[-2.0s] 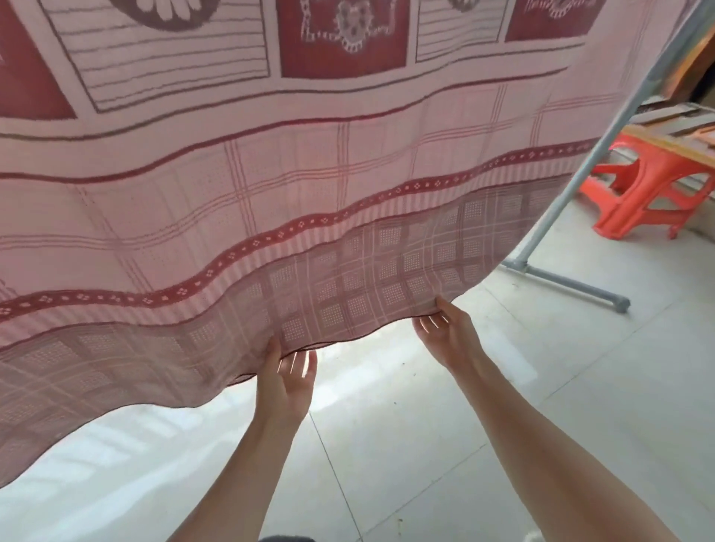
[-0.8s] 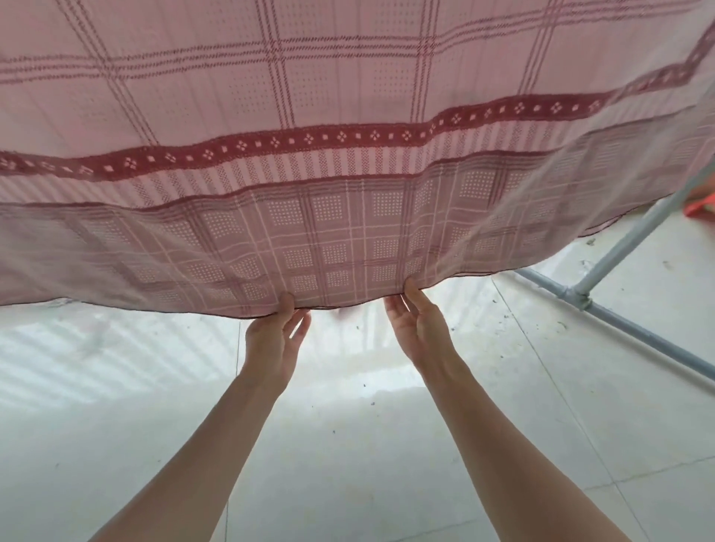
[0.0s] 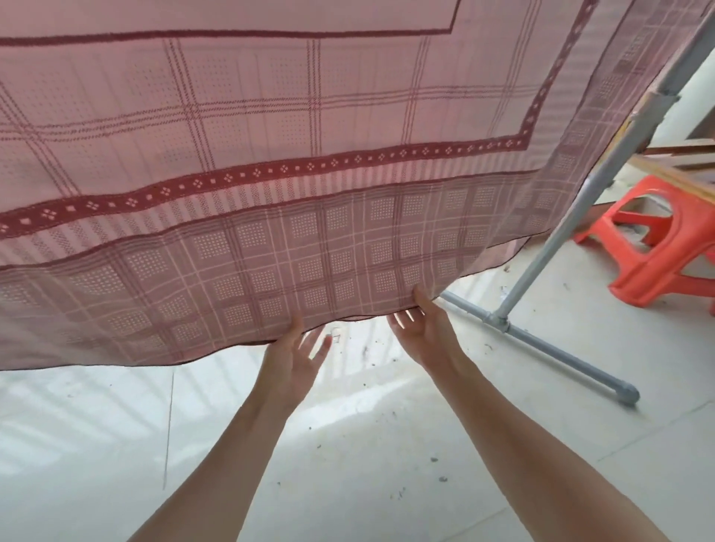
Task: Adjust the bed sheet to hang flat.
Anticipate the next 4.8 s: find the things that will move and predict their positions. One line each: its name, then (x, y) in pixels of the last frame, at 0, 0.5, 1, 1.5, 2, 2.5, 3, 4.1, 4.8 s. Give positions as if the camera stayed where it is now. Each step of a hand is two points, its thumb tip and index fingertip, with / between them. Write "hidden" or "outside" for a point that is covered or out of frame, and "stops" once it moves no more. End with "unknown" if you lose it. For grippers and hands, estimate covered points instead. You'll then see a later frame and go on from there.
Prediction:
pink patterned bed sheet: (302, 168) (381, 166) (433, 157) (428, 162) (432, 163) (298, 157) (298, 157) outside hidden
left hand: (303, 312)/(304, 305) (358, 313)/(358, 308) (367, 299)/(372, 296) (365, 295)/(366, 291) (390, 292)/(393, 288) (406, 298)/(405, 303) outside outside outside
right hand: (407, 287)/(402, 283) (500, 259)/(487, 249) (546, 258)/(537, 252) (539, 267)/(527, 258) (547, 262)/(538, 261) (561, 269)/(558, 270) outside outside outside

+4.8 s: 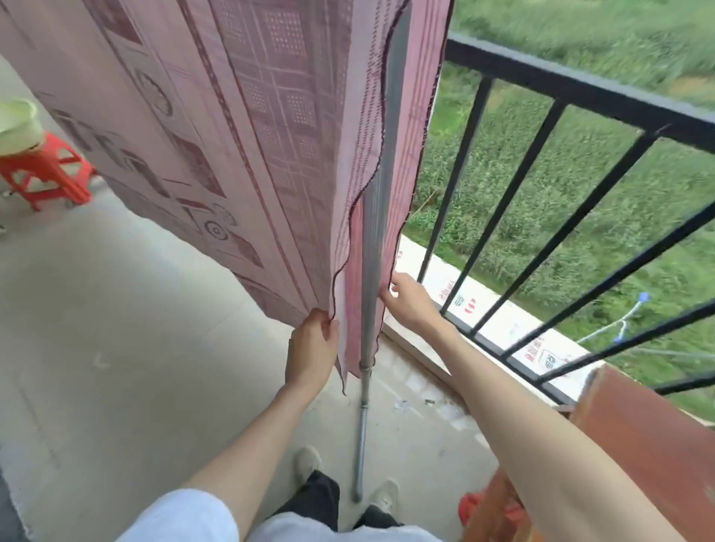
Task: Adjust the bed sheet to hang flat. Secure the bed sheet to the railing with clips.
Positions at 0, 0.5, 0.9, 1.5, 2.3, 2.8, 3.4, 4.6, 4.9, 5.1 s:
pink patterned bed sheet: (268, 140) (269, 161) (254, 149) (258, 140) (354, 343) (354, 343) (354, 343) (234, 71) (225, 79) (222, 80)
pale gray plastic clip: outside outside outside outside outside outside outside (443, 167) (435, 167) (435, 156)
pale gray plastic clip: outside outside outside outside outside outside outside (462, 210) (459, 206) (464, 195)
left hand: (333, 322)/(328, 332) (328, 325)/(324, 334) (372, 335)/(368, 337) (375, 337)/(379, 330) outside outside outside (391, 226)/(383, 207) (405, 232)/(401, 209) (417, 210)/(381, 183)
right hand: (379, 284)/(373, 285) (424, 288)/(429, 306) (398, 326)/(394, 339) (396, 340)/(375, 330) outside outside outside (440, 194)/(421, 196) (443, 189)/(420, 201) (448, 179)/(422, 199)

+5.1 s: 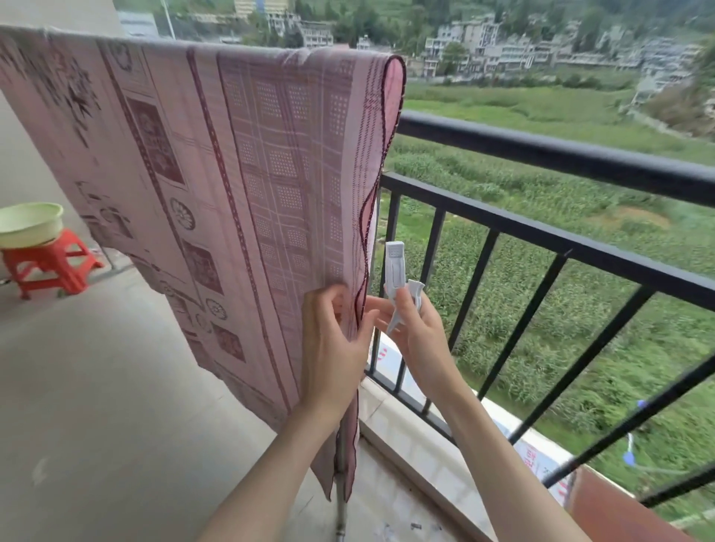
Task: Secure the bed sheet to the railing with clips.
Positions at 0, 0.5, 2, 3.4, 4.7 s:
pink patterned bed sheet: (235, 207) (229, 206) (266, 252) (256, 311) (243, 327)
pale gray plastic clip: (394, 268) (410, 279) (346, 260) stops
pale gray plastic clip: (410, 300) (440, 308) (384, 454) (366, 496) (323, 509)
left hand: (373, 310)/(345, 289) (356, 307)/(358, 287) (340, 441)/(327, 424) (339, 430)/(332, 430) (343, 432)/(334, 434)
right hand: (396, 288)/(380, 302) (413, 309)/(418, 309) (372, 441)/(370, 445) (366, 458)/(369, 470) (362, 475)/(353, 487)

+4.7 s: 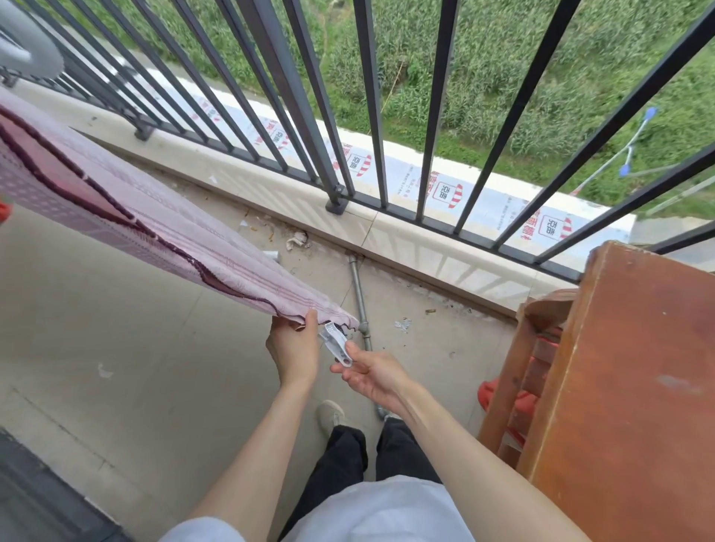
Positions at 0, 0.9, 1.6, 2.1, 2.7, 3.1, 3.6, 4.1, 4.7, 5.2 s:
pink patterned bed sheet: (140, 218) (134, 195) (284, 280) stops
pale gray plastic clip: (336, 342) (329, 317) (309, 262) (309, 262) (309, 262) (309, 262) hidden hidden hidden hidden
pale gray plastic clip: hidden hidden outside outside outside (123, 455) outside outside outside outside
pale gray plastic clip: hidden hidden hidden outside outside (227, 453) outside outside outside outside
left hand: (305, 311)/(297, 314) (309, 323)/(306, 326) outside outside outside (119, 478)/(120, 470) outside outside outside outside
right hand: (343, 345)/(336, 358) (339, 320)/(325, 342) outside outside outside (208, 459)/(220, 438) outside outside outside outside

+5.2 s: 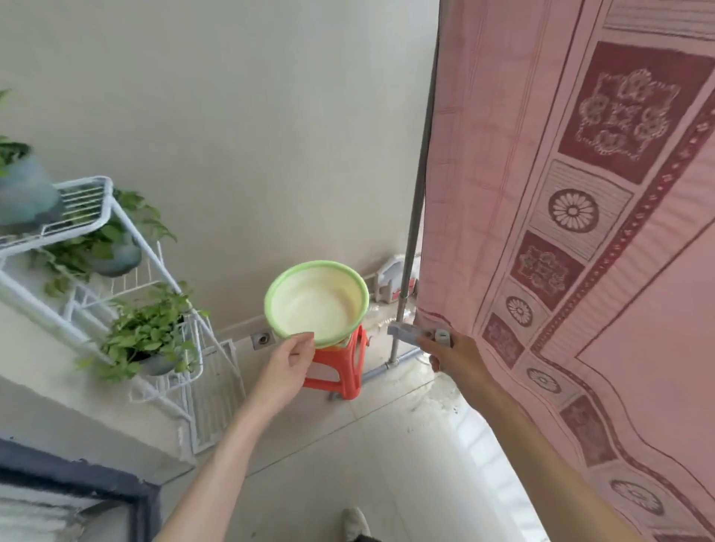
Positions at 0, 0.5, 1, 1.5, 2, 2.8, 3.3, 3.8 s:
pink patterned bed sheet: (581, 246) (581, 246) (581, 246) (525, 107) (516, 110) (513, 107) (501, 105) (498, 104)
pale gray plastic clip: (407, 333) (412, 194) (421, 164) (409, 170) (401, 186) (401, 189) (402, 184) (407, 156)
pale gray plastic clip: (442, 338) (428, 200) (434, 162) (415, 171) (399, 186) (398, 189) (398, 184) (382, 167)
left hand: (310, 343)/(316, 335) (350, 190)/(357, 188) (428, 111)/(444, 108) (434, 115)/(445, 124) (429, 123)/(431, 125) (434, 127)/(442, 118) (430, 122)/(436, 121) (426, 122)/(429, 125)
right hand: (415, 342)/(415, 345) (411, 194)/(413, 197) (418, 157)/(445, 136) (402, 168)/(412, 156) (394, 181)/(404, 174) (395, 182)/(403, 180) (392, 176)/(406, 174) (390, 149)/(388, 155)

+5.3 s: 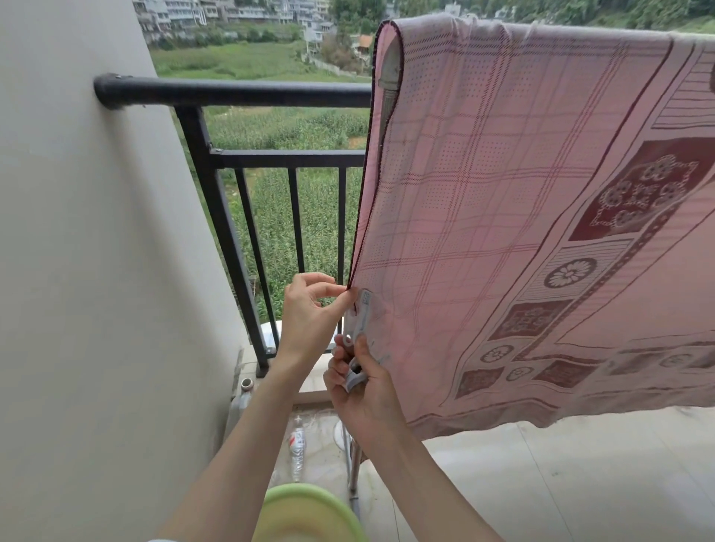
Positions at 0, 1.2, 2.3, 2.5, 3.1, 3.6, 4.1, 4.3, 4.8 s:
pink patterned bed sheet: (531, 229) (461, 299) (452, 313) (449, 318) (444, 324) (436, 325) (431, 330) (417, 340) (413, 355)
pale gray plastic clip: (360, 316) (342, 307) (342, 307) (342, 307) (342, 307) (342, 307) (342, 307) (342, 307) hidden
pale gray plastic clip: (356, 375) (391, 441) (381, 454) (392, 461) (363, 443) (352, 426) (352, 415) stops
left hand: (360, 285)/(354, 292) (358, 371)/(353, 377) (352, 395)/(351, 395) (337, 385)/(339, 384) (350, 394)/(352, 399) (348, 393)/(348, 402) stops
right hand: (349, 335)/(333, 341) (392, 421)/(380, 432) (373, 458)/(372, 455) (389, 469)/(387, 464) (370, 444)/(360, 460) (356, 434)/(341, 439) (356, 418)/(336, 420) (372, 429)/(340, 442) (361, 425)/(358, 422)

